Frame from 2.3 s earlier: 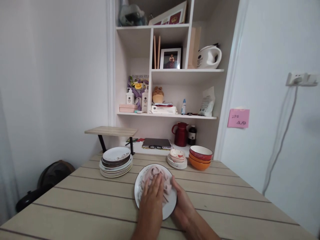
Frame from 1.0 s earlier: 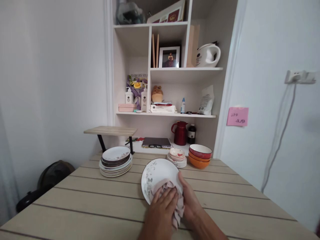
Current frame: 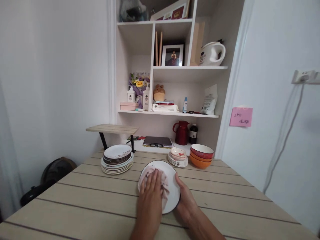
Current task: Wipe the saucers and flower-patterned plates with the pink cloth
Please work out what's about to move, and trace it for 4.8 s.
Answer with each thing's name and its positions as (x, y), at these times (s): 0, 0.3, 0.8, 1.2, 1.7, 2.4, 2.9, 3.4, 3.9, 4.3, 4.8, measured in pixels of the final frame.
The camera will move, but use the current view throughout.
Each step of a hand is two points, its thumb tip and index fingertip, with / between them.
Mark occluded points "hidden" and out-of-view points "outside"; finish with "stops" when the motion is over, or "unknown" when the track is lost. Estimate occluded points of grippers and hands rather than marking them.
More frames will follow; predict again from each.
white flower-patterned plate: (160, 187) (167, 180) (155, 194) (168, 181) (158, 187) (168, 187) (174, 174) (172, 176) (164, 169) (166, 173) (169, 176)
pink cloth: (154, 185) (165, 191) (158, 186) (154, 187) (155, 184) (151, 188) (166, 190) (159, 189) (155, 183) stops
left hand: (157, 192)/(162, 174) (168, 199)/(174, 184) (159, 189)/(162, 171) (159, 192)/(158, 175) (159, 189)/(160, 173) (159, 175)/(158, 175) (166, 177)/(170, 176) (163, 176)/(159, 176) (159, 172)/(157, 170) (158, 173)/(156, 172) (160, 173)/(158, 172)
right hand: (174, 173)/(161, 175) (180, 171)/(167, 173) (168, 176)/(156, 177) (182, 171)/(169, 170) (174, 173)/(161, 173) (175, 174)/(173, 168) (183, 171)/(177, 170) (180, 170)/(178, 160) (170, 165)/(170, 162) (173, 171)/(173, 163) (178, 168)/(176, 164)

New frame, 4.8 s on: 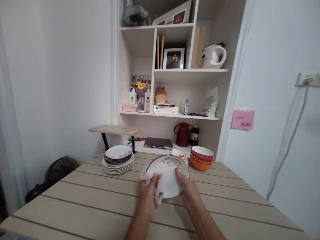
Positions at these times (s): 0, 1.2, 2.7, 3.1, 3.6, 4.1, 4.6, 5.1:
white flower-patterned plate: (167, 177) (165, 172) (164, 183) (159, 175) (167, 186) (160, 175) (164, 186) (159, 175)
pink cloth: (154, 185) (155, 188) (148, 185) (149, 189) (150, 192) stops
left hand: (159, 174)/(158, 173) (158, 176)/(158, 170) (157, 180)/(155, 177) (151, 176)/(150, 169) (158, 182)/(154, 179) (154, 177)/(152, 171) (155, 181)/(153, 181) (152, 179)/(150, 175)
right hand: (176, 169)/(175, 165) (174, 171)/(176, 166) (172, 176)/(173, 168) (170, 172)/(170, 166) (174, 175)/(173, 165) (171, 171)/(166, 169) (174, 174)/(174, 165) (171, 172)/(168, 166)

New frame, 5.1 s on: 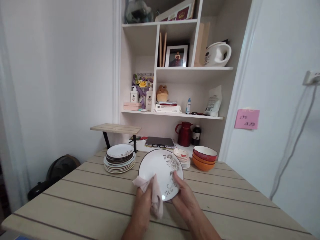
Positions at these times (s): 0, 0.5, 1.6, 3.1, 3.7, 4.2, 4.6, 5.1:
white flower-patterned plate: (161, 175) (163, 188) (161, 177) (164, 197) (161, 183) (162, 186) (174, 176) (178, 184)
pink cloth: (152, 193) (147, 196) (153, 196) (146, 200) (147, 188) (140, 192) (140, 207) (139, 208)
left hand: (154, 179)/(152, 175) (154, 184)/(153, 182) (153, 183)/(150, 177) (154, 189)/(155, 189) (146, 173)/(145, 171) (139, 172)/(143, 171) (146, 184)/(145, 172) (131, 188)/(129, 177)
right hand: (173, 173)/(170, 166) (172, 175)/(170, 173) (173, 172)/(170, 169) (170, 181)/(168, 172) (170, 176)/(170, 172) (171, 177)/(175, 172) (180, 174)/(178, 172) (184, 179)/(188, 175)

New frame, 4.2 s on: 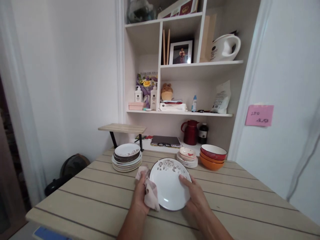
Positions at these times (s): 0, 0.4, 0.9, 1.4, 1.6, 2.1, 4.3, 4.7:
white flower-patterned plate: (170, 184) (182, 175) (185, 182) (199, 192) (200, 195) (197, 189) stops
pink cloth: (149, 189) (149, 204) (147, 205) (147, 204) (148, 198) (158, 173) (154, 208) (154, 199)
left hand: (146, 171)/(151, 169) (154, 182)/(153, 170) (139, 186)/(136, 175) (141, 182)/(137, 185) (144, 169)/(140, 174) (159, 149)/(156, 152) unknown
right hand: (179, 175)/(182, 171) (188, 172)/(186, 171) (192, 177)/(196, 174) (207, 184)/(209, 185) (209, 187)/(214, 190) (175, 148)/(165, 146) (176, 206)/(176, 205) (166, 179)/(165, 178)

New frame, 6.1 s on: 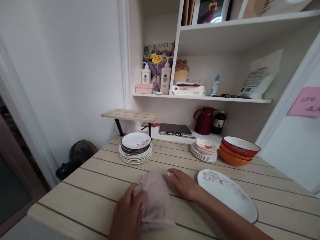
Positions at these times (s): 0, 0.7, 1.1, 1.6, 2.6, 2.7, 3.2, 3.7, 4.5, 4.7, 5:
white flower-patterned plate: (227, 195) (227, 195) (227, 195) (226, 190) (198, 178) (202, 177) (205, 174) (206, 172) (209, 176) (212, 179) (208, 176)
pink cloth: (156, 199) (172, 210) (172, 183) (194, 193) (179, 170) (181, 169) (170, 174) (166, 168) (195, 177) (201, 181) (202, 183)
left hand: (138, 205)/(145, 196) (171, 198)/(169, 193) (175, 172)/(169, 168) (196, 181)/(192, 179) (175, 182)/(189, 180) (176, 179)/(189, 173) (168, 162)/(164, 163) (168, 160)/(160, 155) (171, 168)/(187, 162) (179, 171)/(199, 170) (196, 183)/(209, 179)
right hand: (167, 175)/(167, 178) (185, 196)/(178, 175) (235, 177)/(243, 187) (234, 183)/(227, 175) (203, 171)/(192, 170) (207, 170)/(195, 169) (211, 168)/(206, 168) (213, 168)/(208, 166) (214, 167)/(201, 168) stops

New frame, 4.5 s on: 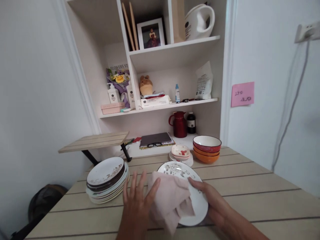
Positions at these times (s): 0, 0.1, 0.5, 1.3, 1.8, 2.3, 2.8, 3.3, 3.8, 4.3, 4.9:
white flower-patterned plate: (182, 193) (184, 197) (181, 194) (184, 180) (180, 199) (185, 203) (162, 184) (173, 192) (179, 205) (168, 191) (179, 209)
pink cloth: (170, 200) (174, 205) (178, 205) (175, 192) (167, 206) (169, 207) (159, 199) (161, 203) (166, 208) (163, 202) (166, 208)
left hand: (145, 197)/(159, 185) (153, 198)/(170, 191) (172, 207)/(183, 198) (165, 190)/(150, 183) (168, 200)/(166, 186) (167, 198)/(166, 191) (157, 188)/(156, 183) (159, 194)/(157, 186) (166, 198)/(165, 191) (161, 192)/(162, 188) (164, 196)/(164, 191)
right hand: (187, 179)/(178, 183) (187, 181)/(178, 183) (186, 181)/(178, 182) (193, 176)/(190, 172) (187, 182)/(182, 173) (198, 177)/(188, 162) (177, 192)/(170, 178) (189, 180)/(183, 175) (186, 183)/(184, 170) (184, 183)/(183, 176) (185, 182)/(179, 169)

